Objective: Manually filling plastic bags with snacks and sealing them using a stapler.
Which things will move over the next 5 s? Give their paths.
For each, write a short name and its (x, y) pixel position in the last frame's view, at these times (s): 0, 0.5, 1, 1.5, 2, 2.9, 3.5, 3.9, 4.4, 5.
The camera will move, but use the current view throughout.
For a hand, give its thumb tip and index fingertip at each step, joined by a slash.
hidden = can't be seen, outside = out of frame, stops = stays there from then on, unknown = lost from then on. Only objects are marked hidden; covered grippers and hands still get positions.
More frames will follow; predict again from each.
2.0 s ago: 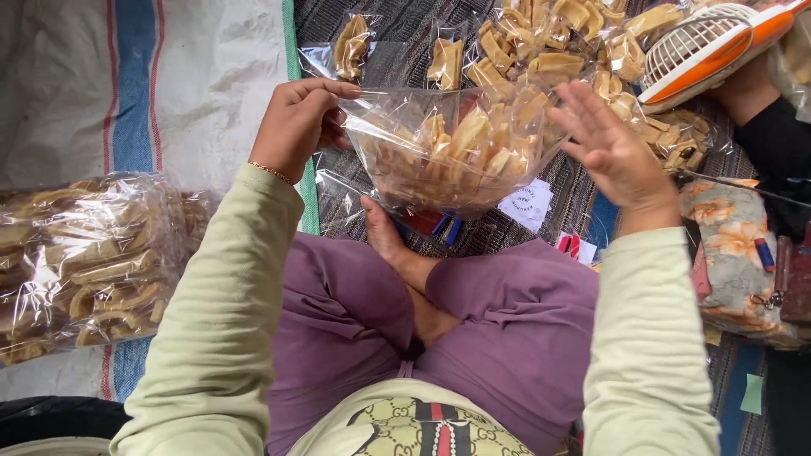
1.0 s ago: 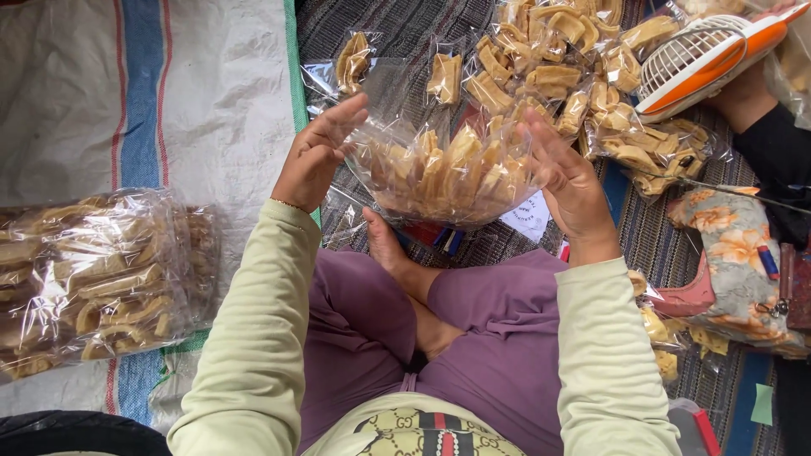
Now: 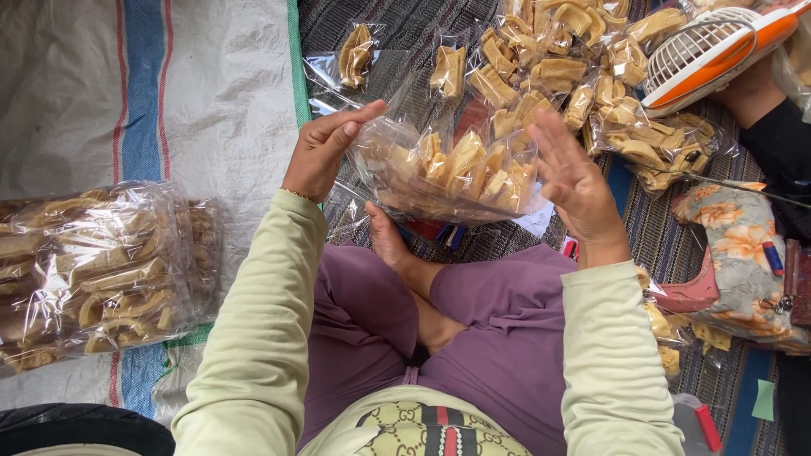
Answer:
clear plastic bag of snacks: (450, 167) (445, 220) (447, 240) (454, 245) (450, 248) (460, 251) (456, 242) (448, 224) (436, 258) (435, 300)
left hand: (357, 125)/(371, 112) (350, 179)/(362, 183) (358, 242)/(372, 247) (365, 245)/(373, 252) (363, 266)/(370, 269) (373, 302)/(364, 290) (449, 321)/(472, 275) (469, 321)/(445, 259) (477, 328)/(468, 229) (453, 336)/(445, 241)
right hand: (545, 187)/(544, 122) (582, 209)/(555, 217) (575, 266)/(564, 262) (579, 263)/(568, 261) (567, 276)/(562, 272) (555, 312)/(554, 311) (566, 298)/(570, 285) (497, 268)/(506, 256) (478, 258)/(474, 256) (460, 256)/(455, 261)

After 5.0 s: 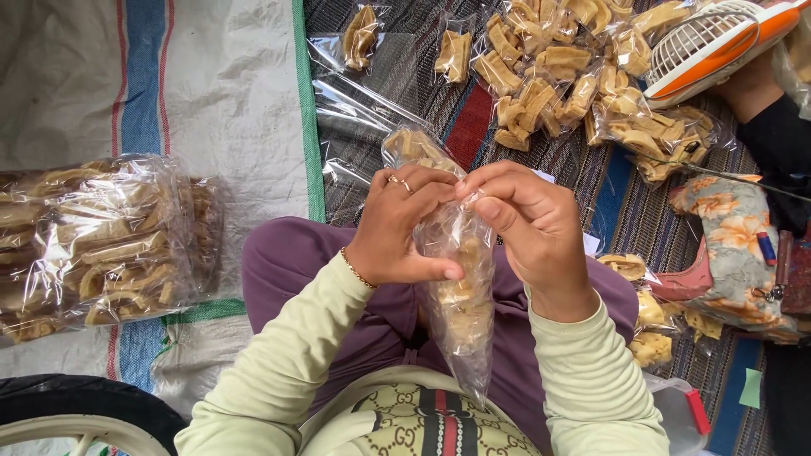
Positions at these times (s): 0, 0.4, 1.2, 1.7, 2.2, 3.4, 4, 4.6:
clear plastic bag of snacks: (451, 253) (444, 256) (444, 267) (443, 265) (397, 241) (456, 255) (455, 255) (462, 252)
blue stapler: hidden hidden hidden hidden (454, 204) (567, 250) (570, 262) (583, 249)
left hand: (468, 288)/(461, 199) (458, 238)/(451, 218) (456, 231)/(461, 241) (451, 246)/(453, 237) (376, 221)/(365, 219) (489, 262)/(484, 253) (507, 278)/(502, 245) (497, 296)/(476, 216)
right hand: (478, 207)/(472, 216) (458, 221)/(465, 222) (465, 237)/(461, 222) (471, 240)/(470, 238) (450, 202)/(465, 185) (519, 294)/(558, 204) (516, 291)/(558, 234) (532, 281)/(588, 211)

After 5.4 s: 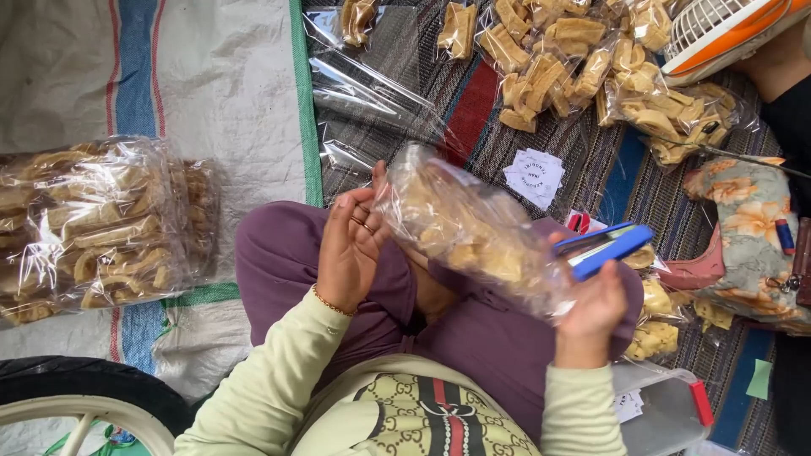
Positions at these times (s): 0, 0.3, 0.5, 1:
clear plastic bag of snacks: (471, 234) (439, 228) (441, 216) (449, 217)
blue stapler: (602, 250) (524, 279) (504, 288) (515, 291)
left hand: (344, 197)/(369, 192) (409, 232)/(405, 211) (416, 234)/(416, 230) (426, 239)/(421, 240)
right hand: (615, 263)/(598, 229) (539, 293)/(514, 260) (498, 315)/(487, 269) (477, 300)/(491, 279)

